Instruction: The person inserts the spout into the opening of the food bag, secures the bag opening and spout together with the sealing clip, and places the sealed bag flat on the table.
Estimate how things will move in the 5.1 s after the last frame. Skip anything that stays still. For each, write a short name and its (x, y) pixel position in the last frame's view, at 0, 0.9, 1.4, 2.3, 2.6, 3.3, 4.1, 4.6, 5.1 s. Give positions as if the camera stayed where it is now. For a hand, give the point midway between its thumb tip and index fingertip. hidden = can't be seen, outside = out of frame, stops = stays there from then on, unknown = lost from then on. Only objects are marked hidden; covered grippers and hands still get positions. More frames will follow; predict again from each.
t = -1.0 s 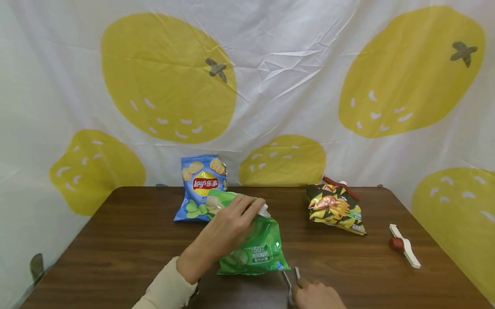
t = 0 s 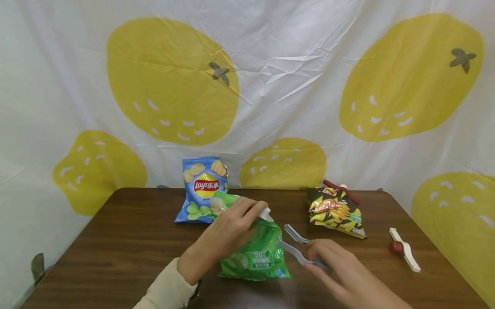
green Lay's chip bag: (254, 247) (258, 253) (261, 248) (266, 253) (267, 253) (271, 255) (262, 259) (267, 252) (268, 255)
grey sealing clip: (299, 252) (279, 231) (274, 228) (269, 232) (272, 231) (274, 234) (272, 234) (279, 225) (277, 225)
white capped spout: (266, 214) (273, 219) (266, 213) (267, 218) (264, 216) (267, 220) (271, 220) (280, 210) (279, 213)
left hand: (265, 210) (270, 215) (263, 210) (262, 216) (266, 218) (268, 220) (267, 222) (263, 214) (264, 215)
right hand: (306, 257) (280, 230) (279, 225) (273, 225) (274, 219) (273, 221) (274, 224) (282, 216) (282, 217)

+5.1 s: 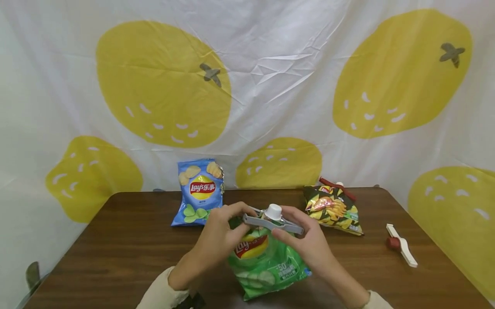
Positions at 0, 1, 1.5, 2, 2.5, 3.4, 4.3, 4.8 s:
green Lay's chip bag: (263, 255) (264, 261) (263, 261) (261, 261) (260, 262) (261, 265) (266, 268) (266, 271)
white capped spout: (274, 212) (283, 218) (283, 217) (282, 219) (282, 221) (288, 224) (282, 222) (285, 227)
left hand: (259, 215) (267, 218) (267, 218) (268, 219) (268, 220) (266, 214) (268, 218) (271, 220)
right hand: (277, 216) (282, 214) (283, 213) (280, 214) (280, 214) (275, 223) (281, 221) (277, 227)

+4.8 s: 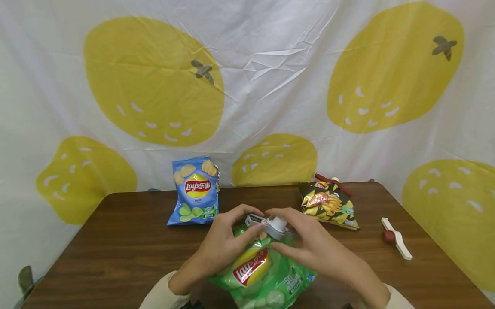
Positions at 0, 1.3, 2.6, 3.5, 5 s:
green Lay's chip bag: (261, 269) (258, 270) (253, 263) (249, 246) (255, 206)
grey sealing clip: (271, 231) (270, 230) (269, 228) (275, 219) (278, 181)
white capped spout: (279, 224) (283, 232) (283, 228) (287, 223) (284, 177)
left hand: (265, 218) (266, 222) (251, 210) (237, 242) (240, 202)
right hand: (272, 225) (268, 228) (272, 229) (281, 220) (280, 213)

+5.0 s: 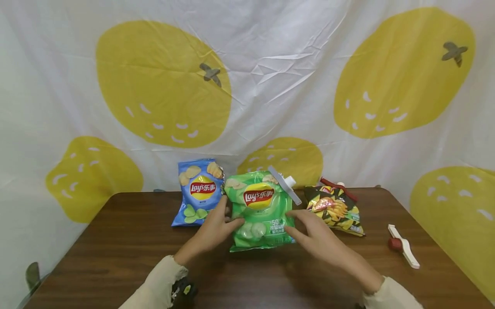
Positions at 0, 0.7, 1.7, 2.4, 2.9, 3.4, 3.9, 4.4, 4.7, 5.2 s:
green Lay's chip bag: (260, 209) (265, 195) (271, 203) (254, 213) stops
grey sealing clip: (284, 185) (286, 175) (285, 187) (288, 192) stops
left hand: (245, 205) (250, 194) (250, 194) (222, 200) (194, 199) (186, 206) (184, 210) (185, 214) (185, 214) (184, 205)
right hand: (285, 217) (287, 199) (284, 200) (239, 203) (219, 213) (219, 218) (220, 219) (220, 220) (220, 218) (221, 208)

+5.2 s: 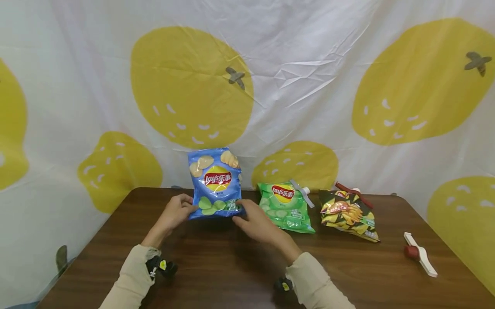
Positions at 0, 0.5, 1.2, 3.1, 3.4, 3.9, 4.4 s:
blue Lay's chip bag: (216, 183) (230, 179) (264, 222) (278, 245) stops
white sealing clip: (422, 254) (422, 254) (422, 254) (408, 236) (407, 236) (403, 228) (375, 218)
red capped spout: (411, 252) (411, 252) (411, 252) (409, 249) (410, 248) (410, 241) (385, 233)
left hand: (202, 202) (214, 201) (241, 242) (253, 265) (253, 265) (252, 264) (249, 262)
right hand: (238, 206) (255, 207) (290, 253) (398, 243) (400, 244) (396, 237) (372, 228)

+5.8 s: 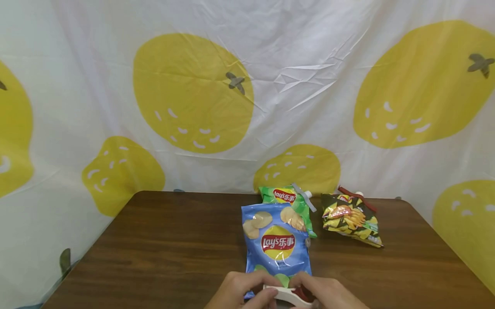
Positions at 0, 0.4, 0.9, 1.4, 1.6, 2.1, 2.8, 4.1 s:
white sealing clip: (287, 294) (286, 294) (282, 270) (274, 270) (271, 275) (271, 283) (280, 295) (269, 308)
red capped spout: (302, 294) (302, 292) (291, 281) (285, 272) (284, 273) (287, 275) (288, 281) (314, 243)
left hand: (279, 282) (278, 284) (268, 262) (268, 264) (270, 270) (271, 275) (270, 286) (265, 255)
right hand: (291, 292) (290, 290) (284, 271) (285, 271) (285, 270) (286, 276) (287, 276) (315, 236)

